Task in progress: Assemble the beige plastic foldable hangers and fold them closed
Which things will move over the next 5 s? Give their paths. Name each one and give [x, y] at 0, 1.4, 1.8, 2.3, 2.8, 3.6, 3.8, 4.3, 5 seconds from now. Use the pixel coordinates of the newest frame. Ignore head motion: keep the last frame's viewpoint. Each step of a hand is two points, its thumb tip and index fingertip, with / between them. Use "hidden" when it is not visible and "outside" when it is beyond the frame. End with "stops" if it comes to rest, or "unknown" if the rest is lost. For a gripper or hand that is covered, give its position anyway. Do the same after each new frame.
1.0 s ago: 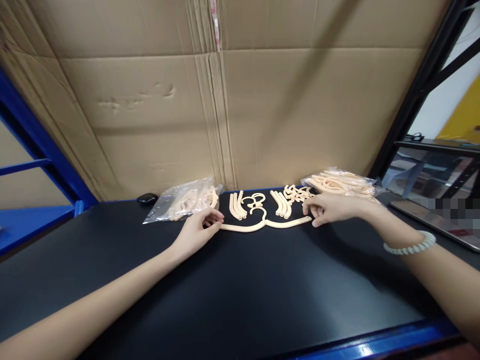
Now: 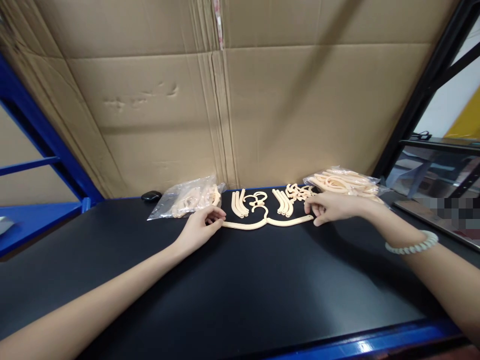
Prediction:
beige plastic hanger hook: [250, 200] [252, 197] [270, 176] [277, 191] [274, 208] [278, 218] stops
beige curved hanger arm: [234, 207] [237, 210] [232, 207] [223, 202] [233, 209] [233, 229] [235, 231] [237, 236] [237, 234]
left hand: [225, 220]/[225, 218] [237, 211]/[238, 214] [234, 204]/[240, 208] [236, 205]/[240, 203] [250, 224]/[241, 215] [260, 237]/[247, 236] [261, 238]/[248, 237] [263, 241]/[251, 242] [265, 242]/[250, 239]
right hand: [317, 224]/[310, 217] [258, 199]/[256, 201] [277, 173]/[277, 175] [274, 205]/[278, 202] [272, 217]/[273, 219] [267, 231]/[269, 230] [266, 233]/[268, 233] [264, 238]/[270, 235] [264, 235]/[272, 232]

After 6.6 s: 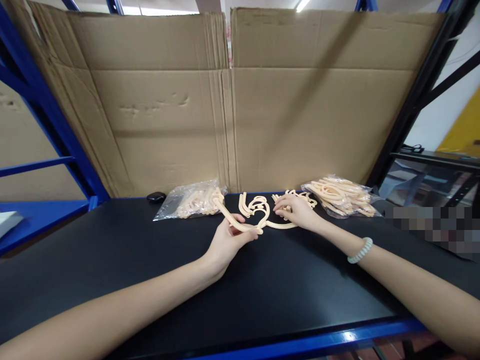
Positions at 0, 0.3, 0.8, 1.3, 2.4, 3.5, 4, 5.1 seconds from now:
beige plastic hanger hook: [265, 212] [266, 212] [264, 213] [266, 215] [249, 195] [266, 214] stops
beige curved hanger arm: [236, 223] [237, 224] [237, 223] [238, 223] [227, 212] [246, 235] stops
beige curved hanger arm: [277, 202] [279, 199] [281, 201] [281, 210] [285, 211] [287, 232] stops
left hand: [259, 234]/[244, 221] [260, 233]/[244, 220] [260, 234]/[241, 221] [263, 236]/[242, 223] [248, 215]/[235, 214] [235, 237]/[240, 227] [234, 234]/[239, 229] [228, 217]/[222, 223]
right hand: [277, 210]/[274, 213] [287, 195]/[281, 197] [276, 221]/[277, 210] [268, 235]/[269, 219] [282, 216]/[285, 209] [298, 232]/[293, 224] [298, 230]/[296, 226] [302, 214]/[306, 218]

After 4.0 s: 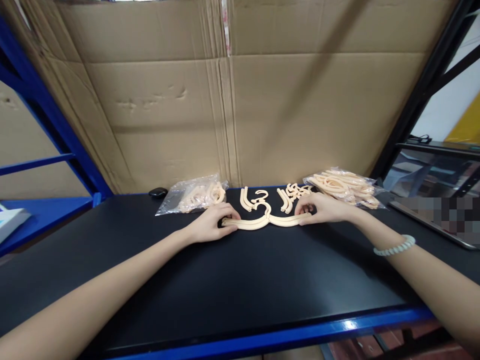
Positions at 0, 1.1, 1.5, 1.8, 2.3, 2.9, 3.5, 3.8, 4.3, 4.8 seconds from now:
beige plastic hanger hook: [258, 201] [258, 201] [258, 201] [258, 201] [258, 201] [258, 201] [258, 201] [258, 201] [257, 200] [270, 173]
flat gray tablet: [433, 221] [433, 221] [433, 221] [433, 221] [433, 221] [436, 220] [422, 230] stops
left hand: [235, 227]/[240, 223] [229, 211]/[223, 217] [231, 210]/[224, 215] [228, 207]/[228, 210] [229, 208]/[222, 216] [229, 209]/[226, 210] [229, 210]/[227, 209] [230, 205]/[232, 205] [235, 206]/[244, 206] [243, 203]/[244, 209]
right hand: [299, 224]/[297, 219] [303, 208]/[308, 211] [303, 207]/[308, 212] [304, 207]/[308, 211] [303, 206]/[307, 210] [427, 216]/[450, 200] [426, 246]/[438, 215] [379, 213]/[381, 189] [263, 199]/[258, 201] [271, 174]/[270, 177]

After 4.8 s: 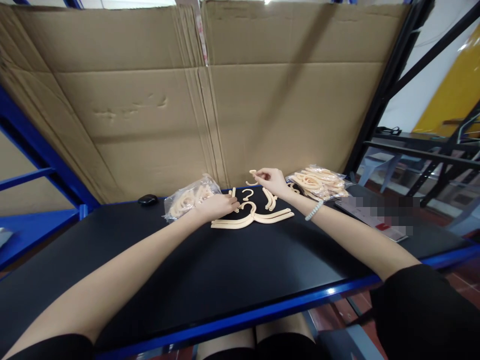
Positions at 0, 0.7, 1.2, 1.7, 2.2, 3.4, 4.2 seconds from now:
beige plastic hanger hook: [254, 177] [260, 195] [265, 193] [262, 184] [261, 200] [258, 210] [245, 209]
beige curved hanger arm: [231, 199] [223, 195] [215, 192] [222, 191] [222, 220] [225, 233] [222, 227]
left hand: [232, 205]/[233, 210] [225, 199]/[227, 196] [224, 187]/[219, 191] [238, 206]/[233, 196] [243, 223]/[236, 223] [247, 235]/[240, 237] [246, 229]/[234, 227]
right hand: [255, 178]/[255, 180] [261, 195]/[257, 193] [264, 187]/[262, 191] [261, 195]/[271, 186] [251, 217]/[252, 217] [246, 226]/[255, 228] [263, 199]/[259, 198]

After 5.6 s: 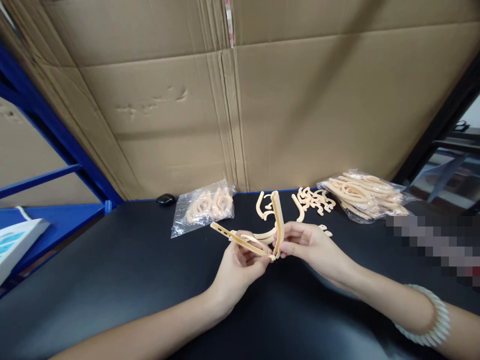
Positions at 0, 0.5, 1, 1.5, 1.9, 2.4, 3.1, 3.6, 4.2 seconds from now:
beige plastic hanger hook: [270, 237] [269, 232] [257, 223] [282, 212] [280, 224] [278, 221] stops
beige curved hanger arm: [241, 242] [240, 244] [238, 236] [255, 240] [259, 252] [259, 247] [256, 243] stops
beige curved hanger arm: [279, 224] [276, 229] [292, 225] [308, 237] [306, 249] [300, 243] [298, 240] [303, 240] [303, 240]
left hand: [275, 257]/[257, 244] [273, 259]/[254, 252] [270, 251]/[253, 245] [244, 239]/[242, 237] [248, 256]/[251, 245] [250, 246]/[253, 245] [247, 241]/[252, 240] [235, 233]/[241, 236] [230, 237]/[236, 238]
right hand: [276, 249]/[275, 243] [274, 254]/[280, 251] [284, 243]/[288, 233] [323, 234]/[320, 235] [324, 249]/[316, 233] [312, 243]/[308, 232] [309, 239]/[303, 224] [316, 200]/[316, 207] [315, 204]/[317, 212]

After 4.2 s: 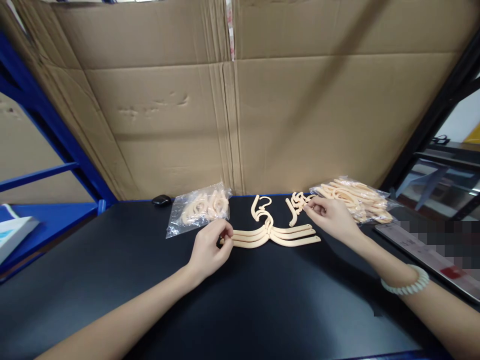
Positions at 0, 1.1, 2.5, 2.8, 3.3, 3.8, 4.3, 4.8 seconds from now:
beige plastic hanger hook: [266, 201] [266, 201] [267, 203] [268, 203] [268, 205] [269, 203] [278, 197] [298, 214]
beige curved hanger arm: [253, 208] [253, 208] [254, 205] [247, 204] [245, 204] [249, 199] [243, 214] [248, 235]
left hand: [225, 238]/[231, 239] [223, 236]/[228, 239] [257, 204]/[253, 199] [251, 205]/[248, 199] [252, 204]/[248, 197] [251, 203]/[250, 201] [247, 215]/[243, 215] [258, 234]/[249, 231]
right hand: [307, 207]/[309, 215] [311, 212]/[312, 219] [271, 202]/[265, 202] [271, 203]/[267, 204] [268, 204]/[266, 206] [267, 202]/[266, 205] [276, 191]/[274, 193] [283, 208]/[283, 210]

